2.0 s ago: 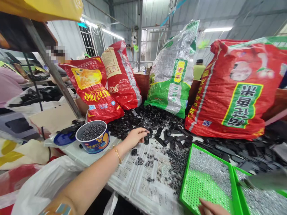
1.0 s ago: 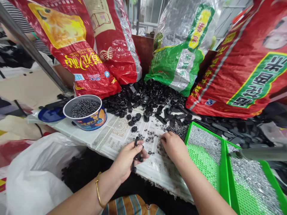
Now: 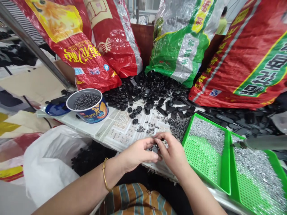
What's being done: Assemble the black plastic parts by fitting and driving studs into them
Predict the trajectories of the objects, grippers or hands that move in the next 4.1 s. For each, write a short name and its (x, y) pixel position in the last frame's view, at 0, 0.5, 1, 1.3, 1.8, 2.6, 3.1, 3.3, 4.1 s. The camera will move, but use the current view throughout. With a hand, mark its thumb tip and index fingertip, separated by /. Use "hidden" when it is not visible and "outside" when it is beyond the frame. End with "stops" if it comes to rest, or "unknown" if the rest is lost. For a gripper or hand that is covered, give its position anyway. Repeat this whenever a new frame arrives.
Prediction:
black plastic assembly with knobbed arms: (156, 148) (151, 144) (152, 150) (152, 150) (152, 149) (152, 152) (153, 152) (150, 145) (144, 137)
left hand: (159, 157)/(161, 146) (152, 137)/(149, 137) (152, 141)/(151, 139) (152, 142)/(152, 139) (152, 142)/(153, 139) (155, 144)/(153, 141) (154, 143)/(152, 140) (151, 137)/(149, 135) (145, 137)/(144, 139)
right hand: (159, 140)/(159, 142) (157, 143)/(157, 146) (155, 139)/(158, 145) (155, 139)/(158, 145) (155, 138)/(160, 144) (154, 138)/(159, 145) (157, 141)/(158, 146) (153, 148)/(155, 153) (165, 128)/(164, 129)

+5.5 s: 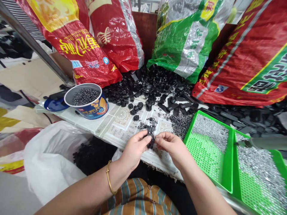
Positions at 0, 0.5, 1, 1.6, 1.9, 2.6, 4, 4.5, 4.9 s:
black plastic assembly with knobbed arms: (151, 136) (150, 135) (160, 143) (164, 144) (169, 147) (170, 147) (166, 152) stops
black plastic oblong shell: hidden hidden hidden hidden hidden (158, 136) (153, 147) stops
left hand: (153, 137)/(152, 131) (154, 140)/(152, 134) (159, 148)/(162, 143) (142, 94)/(141, 93) (142, 92)/(140, 89) (157, 141)/(160, 130) (153, 136)/(157, 142) (156, 140)/(155, 138) (157, 141)/(157, 138)
right hand: (155, 138)/(157, 140) (155, 141)/(156, 141) (163, 135)/(156, 133) (161, 135)/(162, 137) (165, 138)/(164, 147) (169, 135)/(164, 136) (161, 139)/(158, 143) (159, 139)/(159, 144) (159, 139)/(159, 144)

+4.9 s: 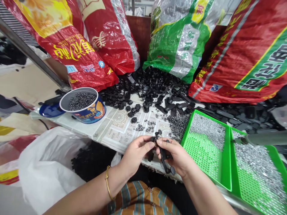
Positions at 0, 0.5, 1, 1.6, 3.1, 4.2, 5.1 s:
black plastic assembly with knobbed arms: (164, 153) (157, 149) (159, 148) (160, 146) (158, 147) (151, 139) (153, 145)
flat black plastic cover plate: hidden hidden hidden hidden hidden (168, 106) (167, 132)
left hand: (155, 143)/(155, 140) (151, 137)/(151, 138) (154, 135)/(152, 137) (155, 134)/(155, 137) (159, 138)/(159, 135) (150, 137)/(148, 129) (153, 145)/(149, 134)
right hand: (157, 141)/(157, 146) (154, 143)/(157, 139) (157, 142)/(160, 138) (158, 140)/(160, 137) (157, 141)/(162, 135) (172, 112)/(169, 111) (174, 132)/(174, 130)

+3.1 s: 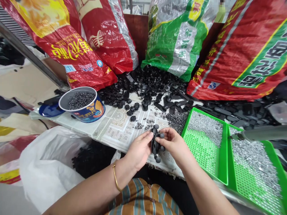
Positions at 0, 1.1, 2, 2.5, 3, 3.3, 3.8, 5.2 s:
black plastic assembly with knobbed arms: (156, 144) (150, 136) (151, 143) (147, 137) (148, 139) (150, 137) (152, 138) (157, 141)
flat black plastic cover plate: hidden (167, 104) (165, 129) (151, 138) (150, 139) (151, 137) (153, 138) (158, 145)
left hand: (157, 135)/(157, 132) (149, 135)/(147, 127) (151, 142)/(148, 132) (150, 138)/(144, 128) (147, 135)/(144, 131) (147, 134)/(145, 129) (146, 131)/(144, 130) (151, 146)/(149, 145)
right hand: (156, 138)/(160, 133) (170, 110)/(168, 109) (172, 129)/(173, 128) (161, 139)/(162, 139) (157, 140)/(160, 141) (157, 139)/(159, 137) (158, 148)/(157, 141) (169, 148)/(167, 145)

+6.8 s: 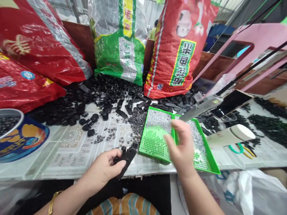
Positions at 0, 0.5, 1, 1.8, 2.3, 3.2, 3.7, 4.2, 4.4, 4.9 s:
black plastic assembly with knobbed arms: (125, 159) (136, 158) (129, 154) (130, 153) (130, 153) (130, 152) (133, 153) (130, 163) stops
flat black plastic cover plate: (126, 162) (137, 159) (130, 154) (131, 153) (131, 154) (130, 153) (133, 154) (131, 163) stops
gray electric screwdriver: (202, 108) (217, 114) (202, 132) (197, 129) (187, 133) (167, 132) (172, 145) (203, 129) (197, 126) (195, 125)
left hand: (127, 162)/(123, 164) (139, 155)/(138, 156) (132, 151)/(130, 151) (132, 150)/(129, 152) (132, 150)/(130, 154) (132, 151)/(130, 155) (133, 150)/(131, 154) (133, 154)/(132, 149) (134, 152)/(131, 152) (133, 151)/(130, 151)
right hand: (167, 135)/(174, 124) (198, 120)/(201, 116) (191, 132)/(182, 126) (186, 130)/(178, 125) (186, 136)/(165, 128) (150, 142)/(142, 140) (163, 150)/(146, 138) (195, 132)/(181, 124) (188, 129)/(178, 122) (186, 126)/(177, 121)

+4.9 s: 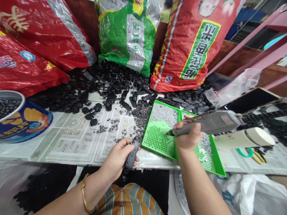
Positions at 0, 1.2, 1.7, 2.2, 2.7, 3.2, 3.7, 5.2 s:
black plastic assembly with knobbed arms: (131, 154) (133, 152) (132, 154) (133, 149) (140, 141) (146, 139) (142, 140) (145, 145)
flat black plastic cover plate: (132, 154) (134, 154) (132, 156) (133, 151) (139, 143) (147, 139) (143, 140) (146, 145)
gray electric screwdriver: (208, 124) (191, 129) (181, 130) (185, 141) (179, 121) (195, 123) (218, 135) (229, 150)
left hand: (136, 145)/(132, 145) (136, 146)/(134, 146) (136, 145)/(133, 146) (136, 144)/(133, 144) (137, 142)/(135, 125) (138, 148)/(139, 149) (138, 146)/(137, 148) (142, 149)/(140, 152)
right hand: (198, 124)/(187, 118) (181, 133)/(161, 124) (167, 137)/(153, 132) (179, 145)/(159, 132) (149, 130)/(155, 124) (169, 126)/(171, 124) (207, 135)/(193, 127) (264, 156)/(204, 132)

